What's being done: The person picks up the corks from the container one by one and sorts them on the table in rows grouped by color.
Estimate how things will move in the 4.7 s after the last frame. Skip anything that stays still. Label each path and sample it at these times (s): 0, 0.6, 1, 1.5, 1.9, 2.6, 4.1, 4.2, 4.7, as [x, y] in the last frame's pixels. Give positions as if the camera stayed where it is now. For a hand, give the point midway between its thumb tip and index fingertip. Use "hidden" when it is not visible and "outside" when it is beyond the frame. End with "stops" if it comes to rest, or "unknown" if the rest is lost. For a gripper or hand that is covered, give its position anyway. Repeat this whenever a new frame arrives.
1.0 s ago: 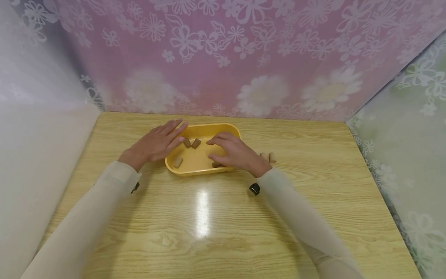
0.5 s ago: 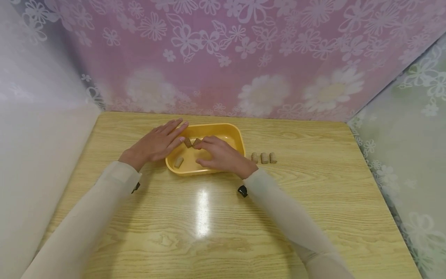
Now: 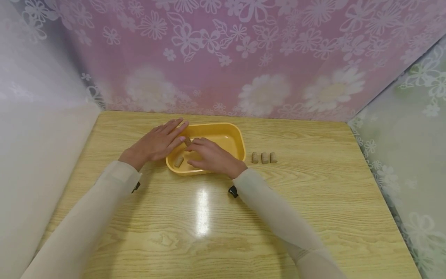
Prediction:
light tan cork: [179, 161] [179, 161] [179, 161] [180, 163] [187, 156] [205, 150] [233, 145] [238, 144] [258, 144]
right hand: [192, 157] [183, 159] [183, 160] [184, 162] [190, 158] [206, 154] [236, 147] [241, 147] [262, 146]

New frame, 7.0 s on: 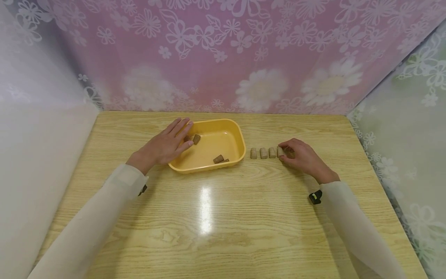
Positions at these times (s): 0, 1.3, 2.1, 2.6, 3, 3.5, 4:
right hand: [283, 153] [279, 145] [249, 138] [237, 143] [231, 147] [225, 155] [220, 158]

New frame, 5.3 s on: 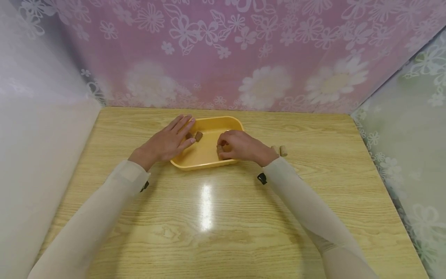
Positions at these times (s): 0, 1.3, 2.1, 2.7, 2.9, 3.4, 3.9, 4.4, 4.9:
dark brown cork: [220, 152] [254, 147] [258, 165] stops
right hand: [223, 152] [258, 149] [263, 164] [261, 169] [260, 169] [261, 169] [261, 169] [261, 155] [251, 149]

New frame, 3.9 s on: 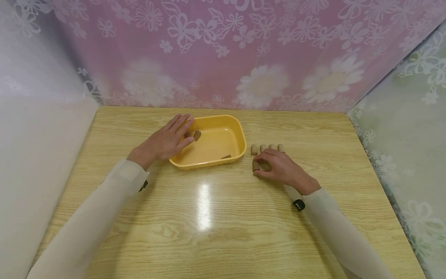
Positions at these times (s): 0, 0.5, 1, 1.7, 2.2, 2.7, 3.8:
dark brown cork: [226, 157] [226, 157] [226, 157] [226, 157] [226, 157] [225, 156] [220, 149]
right hand: [259, 168] [259, 154] [250, 147] [237, 149] [231, 155] [228, 159] [224, 151]

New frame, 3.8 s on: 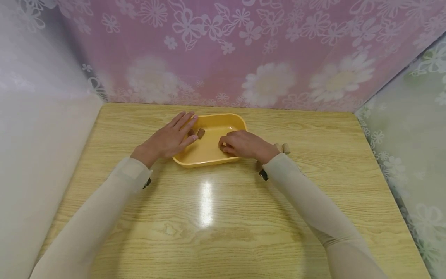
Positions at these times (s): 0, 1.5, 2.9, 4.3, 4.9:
dark brown cork: [224, 148] [228, 141] [253, 143] [259, 153] [264, 158]
right hand: [228, 150] [233, 142] [257, 144] [265, 153] [269, 157]

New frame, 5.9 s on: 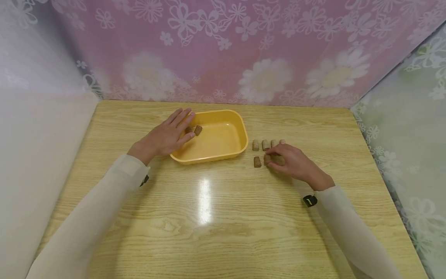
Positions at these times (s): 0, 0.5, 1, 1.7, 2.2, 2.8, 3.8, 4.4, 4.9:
right hand: [272, 159] [273, 161] [273, 161] [272, 161] [271, 159] [266, 145] [238, 134] [225, 131] [217, 131]

